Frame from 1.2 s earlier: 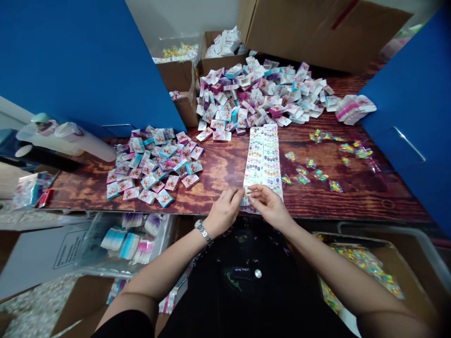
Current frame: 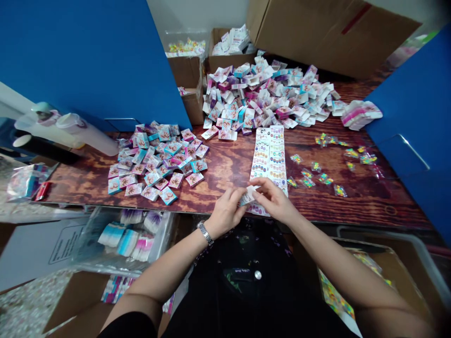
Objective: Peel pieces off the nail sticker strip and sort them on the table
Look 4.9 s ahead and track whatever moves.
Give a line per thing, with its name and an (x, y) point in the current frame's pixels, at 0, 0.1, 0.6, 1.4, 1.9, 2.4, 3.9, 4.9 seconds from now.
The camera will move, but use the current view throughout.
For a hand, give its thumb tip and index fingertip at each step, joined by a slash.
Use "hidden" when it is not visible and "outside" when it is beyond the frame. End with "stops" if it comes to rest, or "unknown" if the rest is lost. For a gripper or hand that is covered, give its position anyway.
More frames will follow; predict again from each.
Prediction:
small printed carton: (247, 196) (245, 194) (245, 197) (244, 196) (237, 195) (209, 170) (212, 176) (212, 176)
small nail sticker sheet: hidden hidden hidden hidden hidden (262, 158) (250, 190) (297, 181)
left hand: (246, 205)/(247, 190) (245, 203)/(244, 190) (242, 204)/(247, 188) (245, 203)/(239, 179) (236, 202)/(233, 180) (223, 180)/(216, 159) (245, 192)/(250, 186) (258, 196)/(258, 196)
right hand: (253, 195)/(249, 184) (255, 197)/(251, 192) (249, 194)/(246, 190) (249, 199)/(248, 182) (240, 204)/(240, 180) (263, 173)/(261, 154) (256, 201)/(247, 197) (295, 182)/(293, 178)

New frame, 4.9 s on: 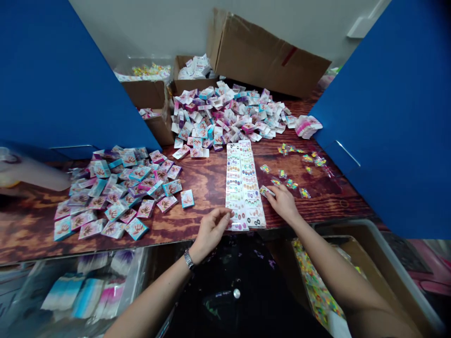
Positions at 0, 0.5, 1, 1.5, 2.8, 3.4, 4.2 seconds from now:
small printed carton: (199, 152) (199, 152) (205, 158) (214, 196) (221, 212) (219, 212) (221, 216)
small nail sticker sheet: (268, 192) (267, 194) (268, 192) (255, 189) hidden hidden hidden
small bag of colorful pieces: (265, 191) (264, 193) (265, 191) (253, 188) hidden hidden hidden
left hand: (233, 215)/(233, 214) (205, 162)/(204, 152) (206, 163)/(203, 154) (217, 201)/(218, 196) (221, 220)/(221, 203) (219, 220)/(220, 202) (222, 222)/(225, 209)
right hand: (267, 192)/(265, 189) (267, 195)/(265, 191) (270, 194)/(267, 190) (256, 193)/(254, 186) (224, 211)/(224, 204) (230, 219)/(222, 213) (226, 215)/(228, 202)

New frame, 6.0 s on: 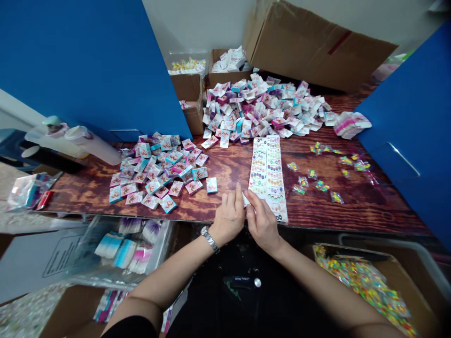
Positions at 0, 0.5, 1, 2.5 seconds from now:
small printed carton: (245, 200) (242, 202) (204, 170) (201, 172)
small nail sticker sheet: hidden hidden (274, 167) (252, 198)
left hand: (241, 205)/(241, 184) (239, 206)/(239, 184) (219, 182)/(216, 162) (257, 207)/(259, 195)
right hand: (249, 208)/(248, 190) (245, 209)/(240, 192) (272, 180)/(271, 162) (257, 211)/(246, 203)

